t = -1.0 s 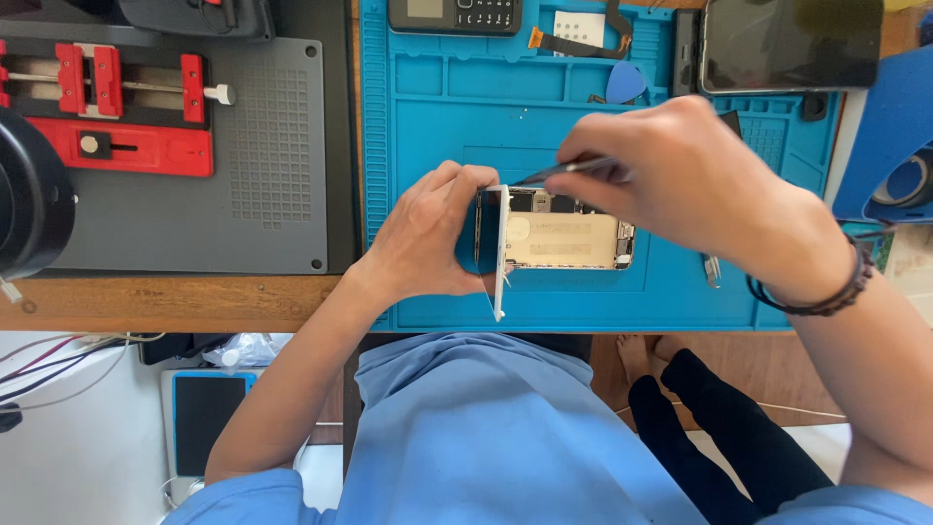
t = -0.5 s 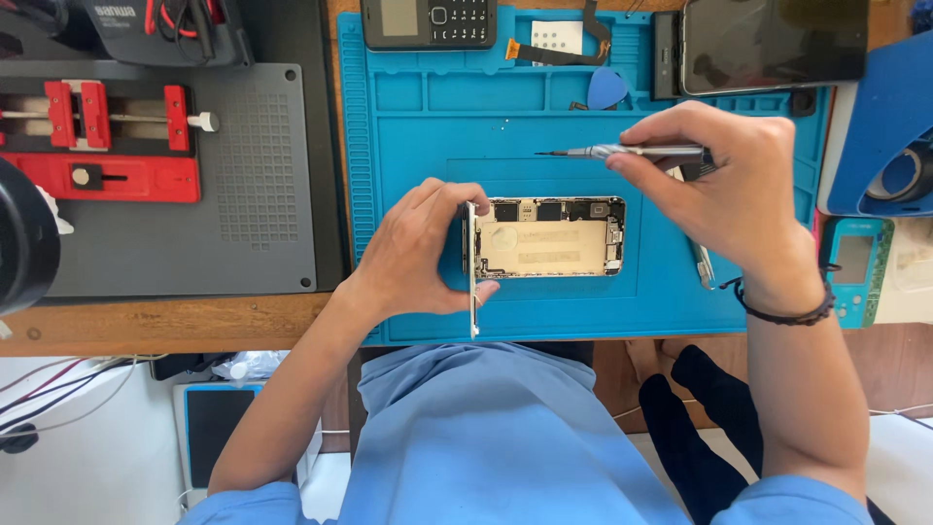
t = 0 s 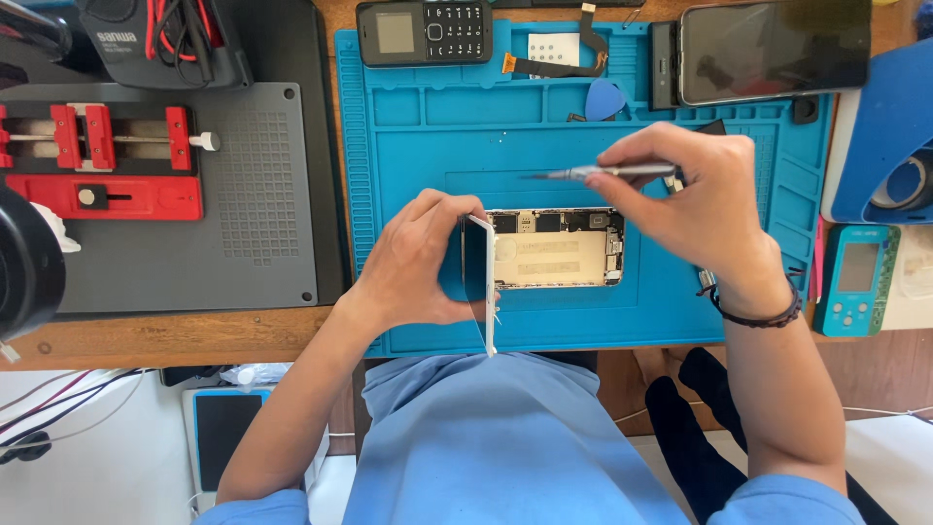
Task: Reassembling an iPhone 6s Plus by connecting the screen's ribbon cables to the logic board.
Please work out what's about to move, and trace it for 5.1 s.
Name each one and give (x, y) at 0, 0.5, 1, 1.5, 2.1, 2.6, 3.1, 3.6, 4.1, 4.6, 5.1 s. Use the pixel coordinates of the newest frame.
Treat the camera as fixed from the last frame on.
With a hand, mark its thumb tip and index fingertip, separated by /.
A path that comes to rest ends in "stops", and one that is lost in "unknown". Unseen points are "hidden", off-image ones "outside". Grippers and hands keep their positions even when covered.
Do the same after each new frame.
silver precision screwdriver: (612, 172) (575, 214) (559, 221) hidden hidden (510, 220) (541, 226) (541, 230) (541, 229) (536, 231) (510, 231)
right hand: (587, 180)/(601, 168) (545, 216)/(555, 212) (535, 219)/(557, 221) (547, 224)/(529, 232) (534, 221)/(490, 208) (522, 219)/(502, 221) (538, 233)/(528, 228) (531, 239)/(522, 233) (531, 239)/(522, 233) (529, 237)/(521, 234) (545, 227)/(561, 239)

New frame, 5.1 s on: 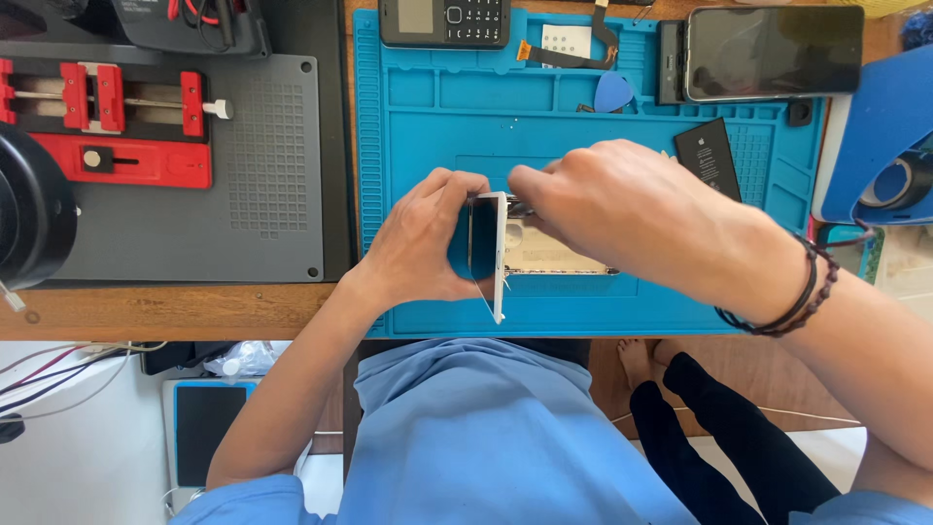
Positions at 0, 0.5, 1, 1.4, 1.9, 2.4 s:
silver precision screwdriver: (522, 209) (519, 207) (516, 205) (515, 205) (516, 210) (594, 173)
right hand: (556, 206)/(572, 217) (577, 213)/(559, 221) (510, 217)/(564, 211) (515, 214)/(570, 220) (508, 225)/(552, 215) (576, 191)/(589, 177)

